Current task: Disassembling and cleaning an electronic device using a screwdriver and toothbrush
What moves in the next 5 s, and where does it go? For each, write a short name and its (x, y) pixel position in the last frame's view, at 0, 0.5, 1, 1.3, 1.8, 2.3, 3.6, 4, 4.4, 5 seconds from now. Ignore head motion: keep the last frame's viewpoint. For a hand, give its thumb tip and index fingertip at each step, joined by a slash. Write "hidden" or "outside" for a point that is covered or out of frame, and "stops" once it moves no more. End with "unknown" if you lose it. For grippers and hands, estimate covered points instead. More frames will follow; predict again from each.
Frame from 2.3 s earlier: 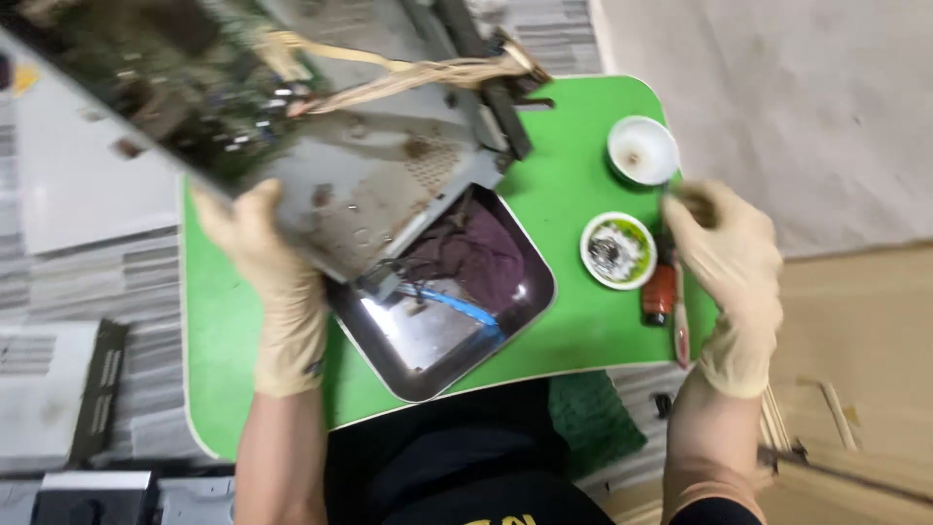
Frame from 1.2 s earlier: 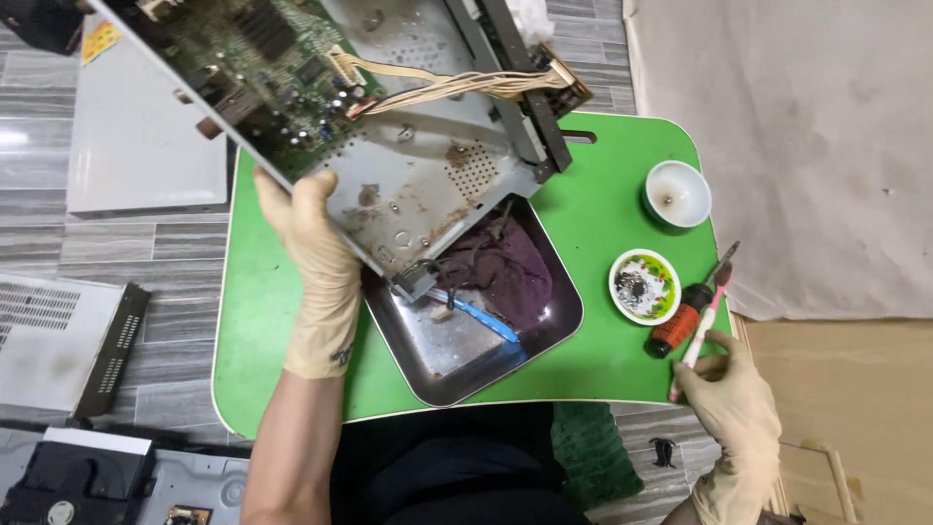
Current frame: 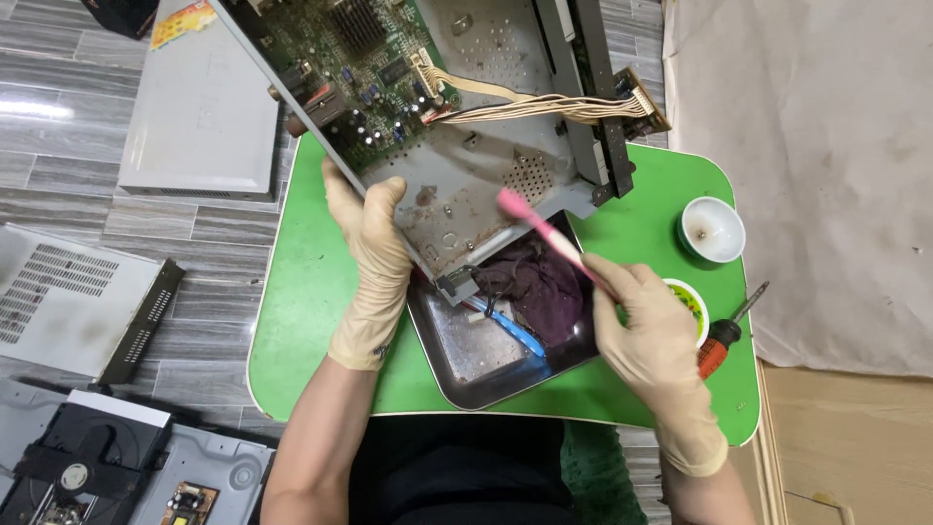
open metal device chassis with circuit boards: (437, 109) (439, 111) (451, 118) (451, 118) (445, 118) (442, 117) (457, 114) (441, 110) (443, 110) (440, 117)
pink and white toothbrush: (561, 244) (516, 196) (508, 232) (505, 220) (561, 227) (586, 209) (616, 221) (559, 223) (542, 254) (498, 262)
left hand: (395, 168)/(325, 146) (397, 173)/(324, 146) (421, 173)/(341, 139) (407, 164)/(329, 133) (395, 186)/(339, 138) (391, 191)/(329, 145) (403, 191)/(354, 129) (389, 191)/(323, 143) (393, 192)/(331, 134) (395, 201)/(339, 140)
right hand: (604, 288)/(588, 260) (586, 220)/(555, 209) (566, 218)/(535, 225) (571, 218)/(532, 221) (633, 224)/(592, 214) (639, 219)/(608, 209) (678, 256)/(646, 230) (629, 273)/(586, 240) (598, 277)/(576, 264) (552, 276)/(521, 259)

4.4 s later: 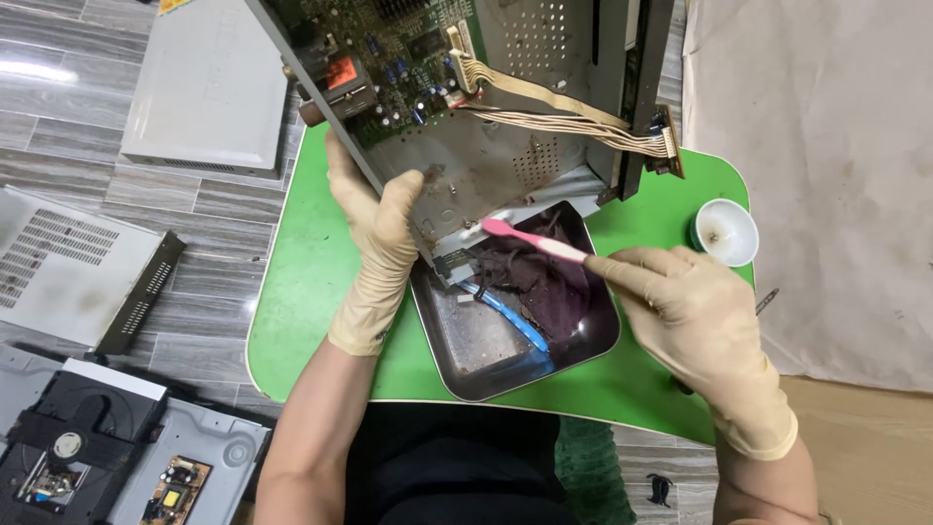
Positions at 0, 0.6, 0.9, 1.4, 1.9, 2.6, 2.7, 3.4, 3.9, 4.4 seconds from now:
open metal device chassis with circuit boards: (466, 95) (463, 102) (467, 103) (478, 105) (440, 63) (405, 63) (392, 71) (408, 86) (412, 65) (411, 47)
pink and white toothbrush: (558, 249) (522, 254) (520, 246) (578, 236) (646, 273) (629, 278) (640, 277) (600, 263) stops
blue toothbrush with red head: (507, 312) (507, 312) (507, 312) (507, 312) (507, 312) (507, 312) (507, 312) (523, 299) (495, 297) (552, 226)
left hand: (410, 177)/(350, 113) (412, 186)/(357, 120) (416, 185)/(360, 115) (421, 182)/(361, 110) (389, 109)/(301, 47) (367, 132)/(290, 78) (363, 139)/(285, 99) (382, 139)/(321, 111) (387, 128)/(280, 91) (397, 158)/(314, 108)
right hand: (614, 276)/(593, 262) (567, 272)/(536, 253) (565, 261)/(535, 252) (646, 268)/(605, 246) (665, 319)/(664, 297) (647, 321)/(648, 302) (650, 322)/(651, 304) (506, 328)/(519, 316) (514, 318)/(527, 310) (553, 233)/(550, 224)

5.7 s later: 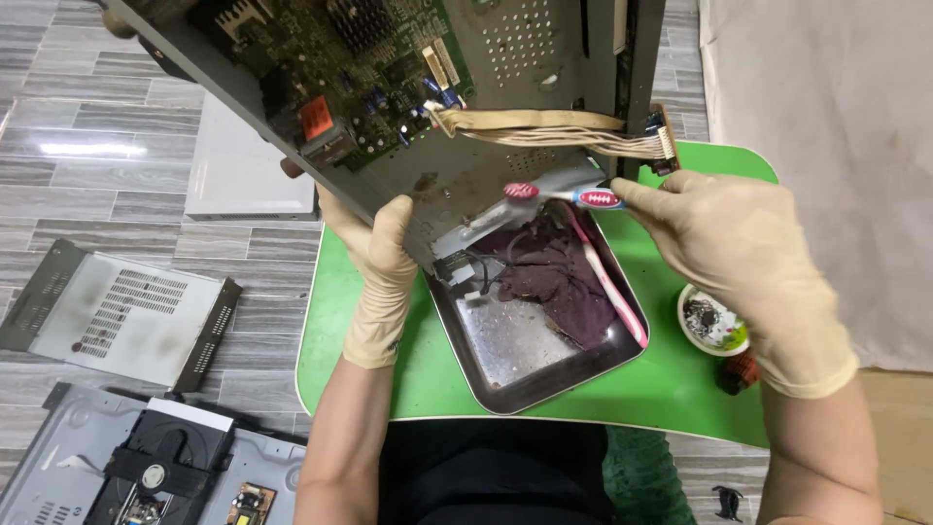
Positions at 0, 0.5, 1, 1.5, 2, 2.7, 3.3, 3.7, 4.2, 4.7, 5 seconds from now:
open metal device chassis with circuit boards: (423, 95) (437, 98) (495, 92) (491, 94) (493, 101) (461, 79) (455, 71) (439, 67) (432, 60) (418, 52) (413, 56)
blue toothbrush with red head: (595, 198) (576, 245) (576, 240) (552, 268) (570, 239) (532, 201) (538, 197) (521, 211) (503, 210) (593, 203) (565, 216)
left hand: (401, 203)/(331, 157) (425, 205)/(354, 147) (440, 229)/(401, 181) (445, 224)/(414, 187) (446, 213)/(408, 173) (446, 187)/(374, 137) (421, 176)/(350, 146) (411, 169)/(342, 142) (409, 167)/(340, 142) (405, 174)/(328, 149) (410, 181)/(343, 132)
right hand: (643, 213)/(616, 191) (603, 279)/(602, 242) (584, 279)/(593, 247) (582, 287)/(567, 259) (601, 247)/(581, 233) (577, 212)/(546, 199) (577, 225)/(542, 186) (571, 227)/(521, 195) (558, 246)/(517, 197) (618, 266)/(599, 206) (592, 279)/(577, 222)

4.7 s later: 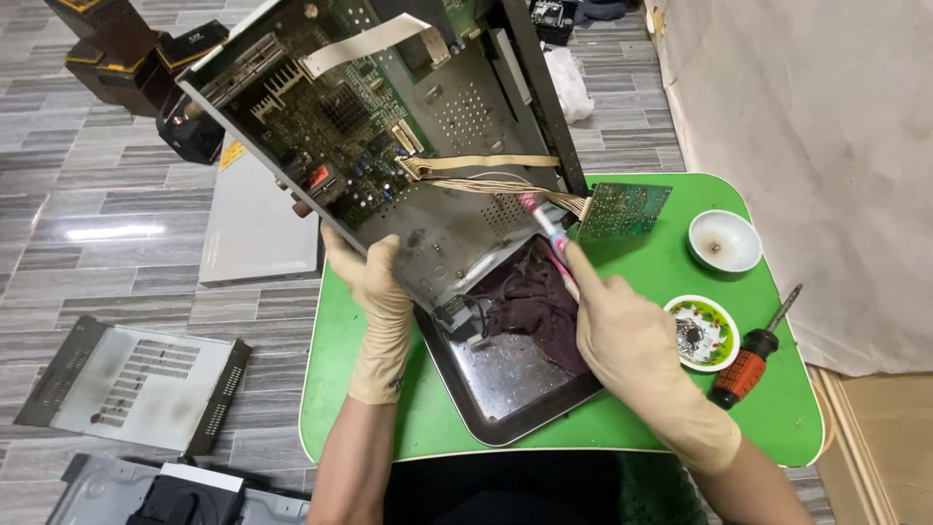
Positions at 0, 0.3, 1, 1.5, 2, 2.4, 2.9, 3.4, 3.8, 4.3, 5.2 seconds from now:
open metal device chassis with circuit boards: (394, 131) (389, 135) (409, 134) (419, 125) (412, 144) (408, 146) (390, 154) (402, 156) (406, 153) (377, 156) (393, 170)
blue toothbrush with red head: (558, 244) (539, 257) (520, 284) (601, 250) (580, 258) (574, 248) (596, 248) (565, 270) (555, 270) (540, 303) (522, 296)
left hand: (390, 234)/(322, 219) (395, 240)/(334, 204) (409, 261)/(356, 228) (409, 257)/(349, 224) (415, 269)/(356, 233) (410, 266)/(357, 234) (396, 257)/(337, 236) (410, 276)/(355, 244) (424, 271)/(354, 237) (407, 263)/(335, 252) (420, 272)/(344, 258)
right hand: (591, 298)/(567, 246) (571, 313)/(552, 261) (554, 323)/(541, 290) (638, 262)/(633, 258) (607, 230)/(619, 231) (569, 242)/(587, 251) (622, 249)/(605, 250) (591, 262)/(573, 267) (582, 262)/(567, 268) (531, 303)/(541, 308) (547, 291)/(544, 291)

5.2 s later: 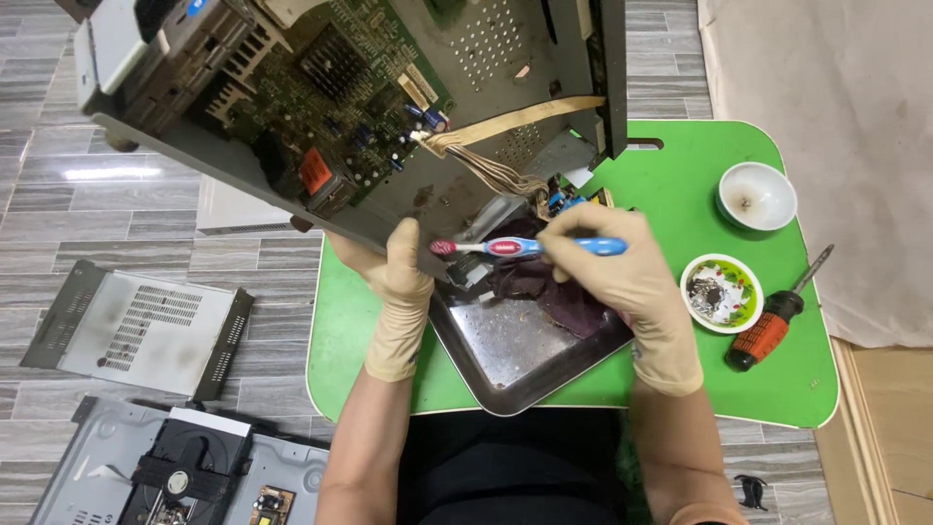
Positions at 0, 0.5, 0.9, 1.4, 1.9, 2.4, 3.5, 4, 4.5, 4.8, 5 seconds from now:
open metal device chassis with circuit boards: (386, 99) (396, 92) (403, 92) (405, 89) (400, 83) (402, 83) (397, 84) (402, 82) (410, 96) stops
blue toothbrush with red head: (525, 246) (536, 245) (531, 251) (583, 210) (608, 205) (612, 206) (593, 233) (600, 211) (603, 212) (649, 187) (656, 173)
left hand: (416, 218)/(333, 199) (428, 216)/(329, 199) (433, 225)/(340, 193) (430, 232)/(355, 191) (423, 229)/(345, 191) (426, 227)/(339, 187) (423, 223)/(349, 189) (425, 211)/(335, 185) (388, 173)/(330, 166) (382, 183)/(336, 182) (380, 184)/(340, 187)
right hand: (552, 242)/(549, 242) (567, 244)/(562, 237) (553, 248)/(546, 247) (610, 196)/(603, 203) (632, 180)/(617, 197) (630, 179)/(614, 201) (617, 205)/(608, 227) (630, 180)/(615, 199) (648, 176)/(631, 203) (742, 158)/(686, 183) (740, 154)/(692, 175)

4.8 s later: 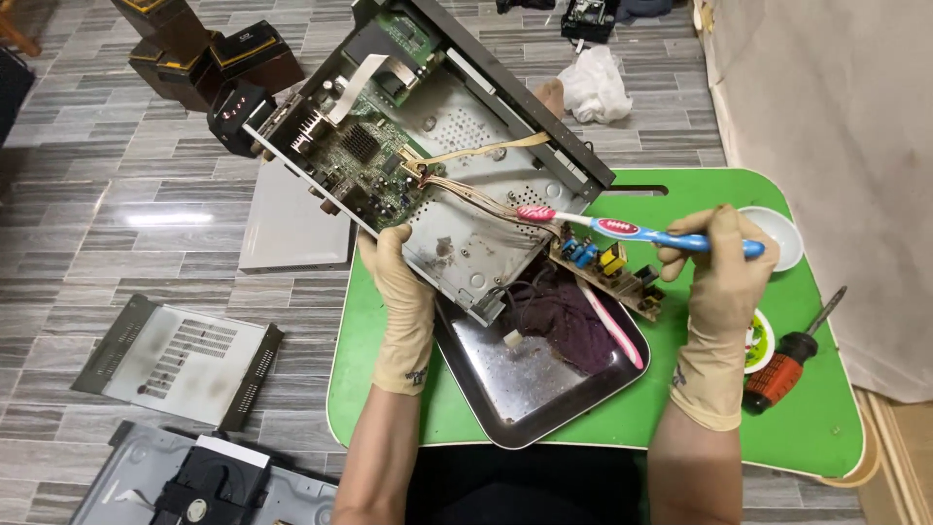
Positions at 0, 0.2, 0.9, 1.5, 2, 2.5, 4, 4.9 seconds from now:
open metal device chassis with circuit boards: (430, 153) (427, 153) (427, 156) (440, 157) (443, 172) (455, 170) (471, 169) (470, 174)
blue toothbrush with red head: (637, 232) (644, 220) (677, 201) (551, 245) (523, 259) (495, 239) (499, 250) (537, 256)
left hand: (397, 227)/(360, 227) (394, 228)/(363, 232) (399, 227)/(362, 235) (402, 234)/(366, 227) (417, 216)/(408, 206) (399, 210)/(418, 224) (406, 203)/(425, 198) (426, 215)/(431, 208)
right hand: (718, 206)/(672, 228) (718, 202)/(677, 221) (776, 199)/(715, 208) (595, 256)/(584, 244) (551, 270)/(542, 259) (526, 252)/(514, 240) (526, 280)/(517, 260) (549, 292)/(550, 263)

